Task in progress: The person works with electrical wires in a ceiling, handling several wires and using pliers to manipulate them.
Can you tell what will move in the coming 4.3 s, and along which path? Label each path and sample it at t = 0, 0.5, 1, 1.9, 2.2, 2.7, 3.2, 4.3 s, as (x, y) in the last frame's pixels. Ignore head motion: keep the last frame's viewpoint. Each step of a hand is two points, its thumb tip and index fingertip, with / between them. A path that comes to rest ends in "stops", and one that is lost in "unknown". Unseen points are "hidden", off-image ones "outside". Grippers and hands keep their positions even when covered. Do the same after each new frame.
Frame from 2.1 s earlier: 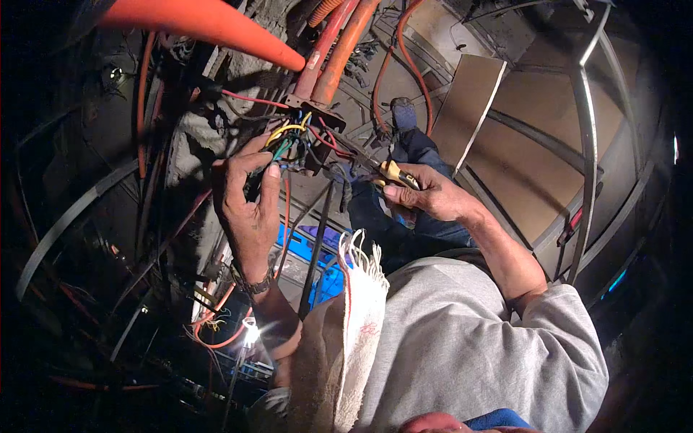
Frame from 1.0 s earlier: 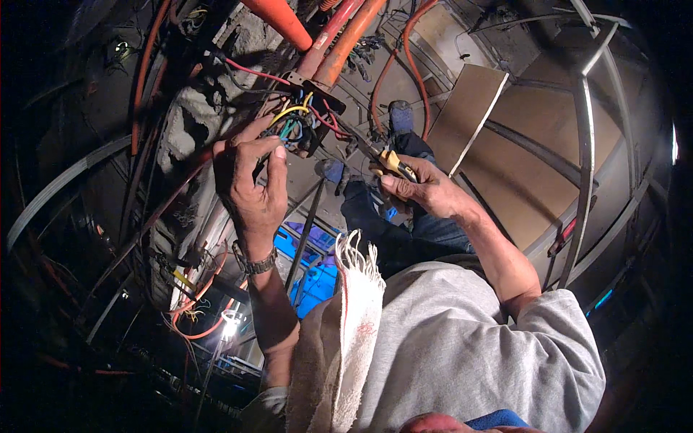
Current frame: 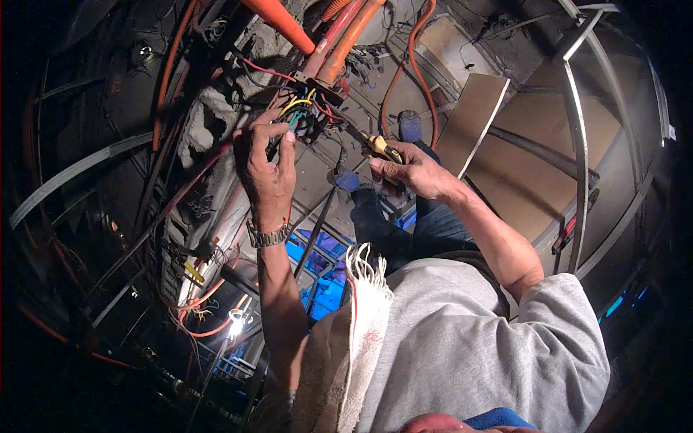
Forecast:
left hand: (288, 134)/(283, 127) (289, 115)/(285, 99) (295, 124)/(294, 109) (296, 129)/(297, 115) (296, 129)/(296, 111) (320, 132)/(293, 108) (325, 134)/(290, 113) (319, 135)/(296, 126)

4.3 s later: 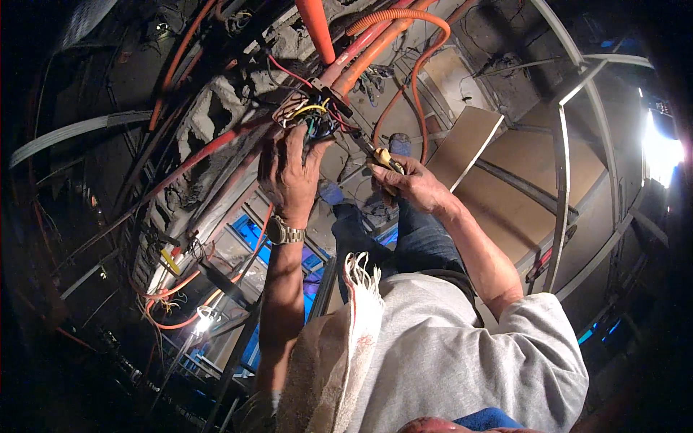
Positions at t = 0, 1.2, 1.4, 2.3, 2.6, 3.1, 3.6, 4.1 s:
yellow-handled long-nose pliers: (380, 156) (378, 153) (379, 152) (378, 153) (381, 178) (369, 178) (389, 164) (374, 131)
left hand: (325, 141)/(305, 129) (308, 106)/(294, 117) (314, 109)/(300, 111) (321, 120)/(303, 117) (312, 118)/(296, 119) (318, 120)/(301, 116) (310, 123)/(297, 126) (315, 127)/(302, 124)
right hand: (377, 167)/(379, 179) (375, 166)/(375, 175) (376, 162)/(375, 170) (378, 165)/(371, 170) (380, 191)/(376, 196) (365, 191)/(364, 183) (386, 176)/(379, 181) (377, 156)/(379, 152)

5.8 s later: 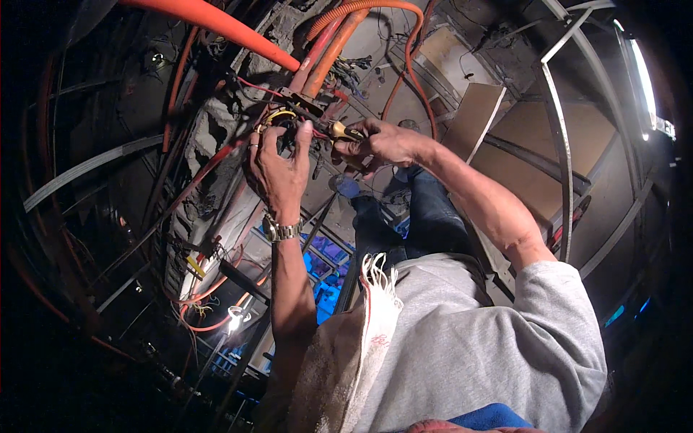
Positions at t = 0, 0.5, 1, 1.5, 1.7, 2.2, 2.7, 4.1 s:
yellow-handled long-nose pliers: (337, 130) (357, 125) (343, 126) (346, 128) (345, 127) (336, 125) (322, 114) (326, 120)
left hand: (309, 127)/(283, 133) (318, 141)/(285, 133) (317, 147)/(285, 132) (317, 149)/(281, 123) (318, 148)/(280, 121) (317, 150)/(281, 123) (318, 150)/(290, 128) (302, 132)/(290, 125)
right hand: (340, 146)/(343, 150) (362, 140)/(364, 144) (346, 142)/(347, 150) (346, 144)/(359, 155) (347, 142)/(357, 153) (340, 135)/(339, 143) (325, 124)/(323, 131) (322, 134)/(324, 134)

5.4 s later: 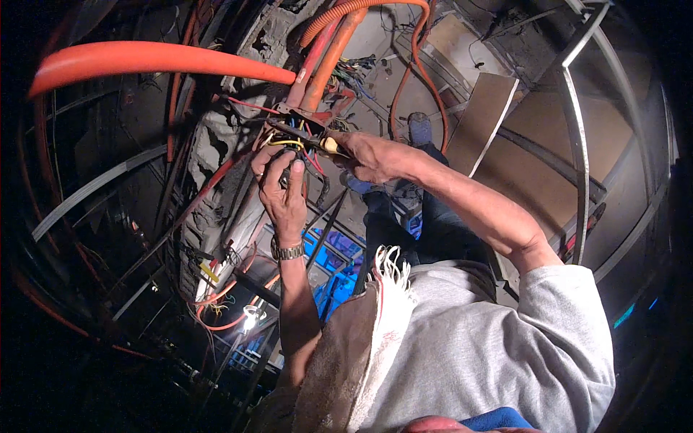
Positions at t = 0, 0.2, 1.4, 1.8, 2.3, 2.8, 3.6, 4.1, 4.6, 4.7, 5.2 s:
yellow-handled long-nose pliers: (328, 144) (333, 141) (336, 148) (330, 138) (335, 144) (341, 142) (472, 188) (471, 179) (470, 185) stops
bunch of yellow, green and black wires: (290, 148) (291, 145) (292, 152) (290, 145) (289, 147) (289, 142) (262, 149) (257, 148) (262, 149) (267, 146) (259, 157)
left hand: (303, 162)/(293, 153) (306, 160)/(295, 151) (305, 169)/(296, 161) (305, 158)/(294, 153) (303, 160)/(295, 153) (302, 157)/(293, 154) (232, 189)/(239, 177) (225, 175)/(239, 173) (248, 183)/(254, 169) (255, 186)/(261, 172) (237, 185)/(250, 184)
right hand: (356, 165)/(336, 152) (349, 164)/(336, 152) (339, 172)/(338, 164) (327, 159)/(334, 152) (325, 170)/(341, 169) (335, 169)/(344, 165) (458, 198)/(465, 201) (461, 194)/(465, 190) (463, 198)/(470, 199) stops

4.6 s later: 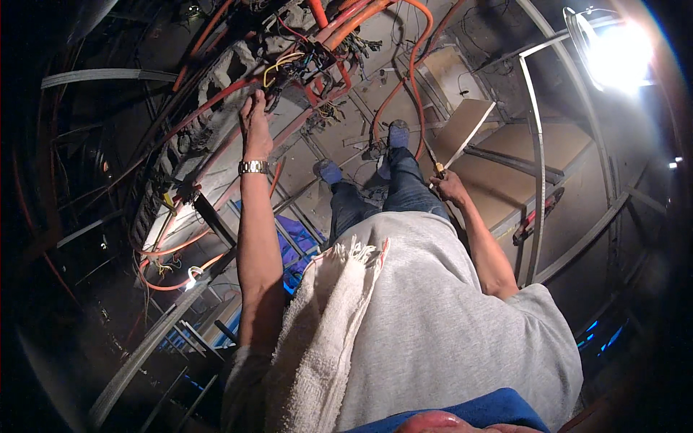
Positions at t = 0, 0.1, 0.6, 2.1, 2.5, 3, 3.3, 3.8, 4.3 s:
left hand: (260, 91)/(265, 89) (264, 97)/(269, 95) (259, 76)/(262, 90) (271, 101)/(264, 107) (263, 100)/(260, 100) (254, 102)/(246, 90) (244, 116)/(240, 106) (268, 108)/(271, 107) (292, 94)/(279, 91)
right hand: (432, 179)/(438, 182) (432, 181)/(438, 184) (433, 181)/(439, 184) (431, 169)/(445, 166) (426, 170)/(430, 173) (429, 172)/(432, 174) (427, 172)/(430, 174) (427, 173)/(433, 176) (424, 172)/(427, 172)

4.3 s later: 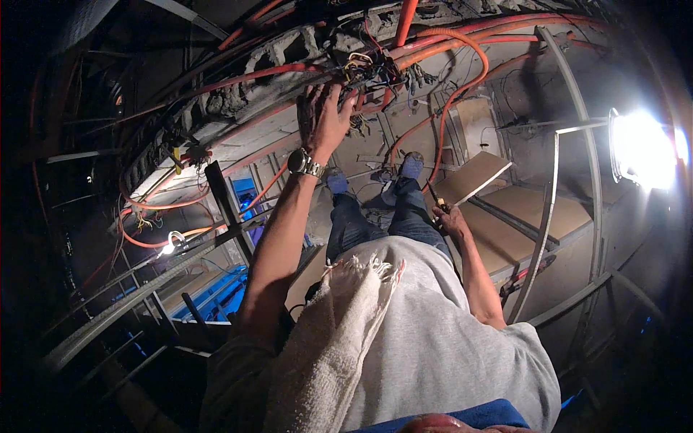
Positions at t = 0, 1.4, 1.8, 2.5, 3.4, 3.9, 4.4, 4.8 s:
bunch of yellow, green and black wires: (352, 70) (334, 70) (339, 70) (335, 68) (336, 67) (334, 67) (338, 69) (347, 70)
left hand: (353, 96)/(340, 88) (309, 77)/(312, 84) (315, 81)/(316, 88) (308, 77)/(316, 81) (305, 72)/(312, 77) (304, 73)/(311, 77) (312, 79)/(312, 78) (322, 91)/(315, 89)

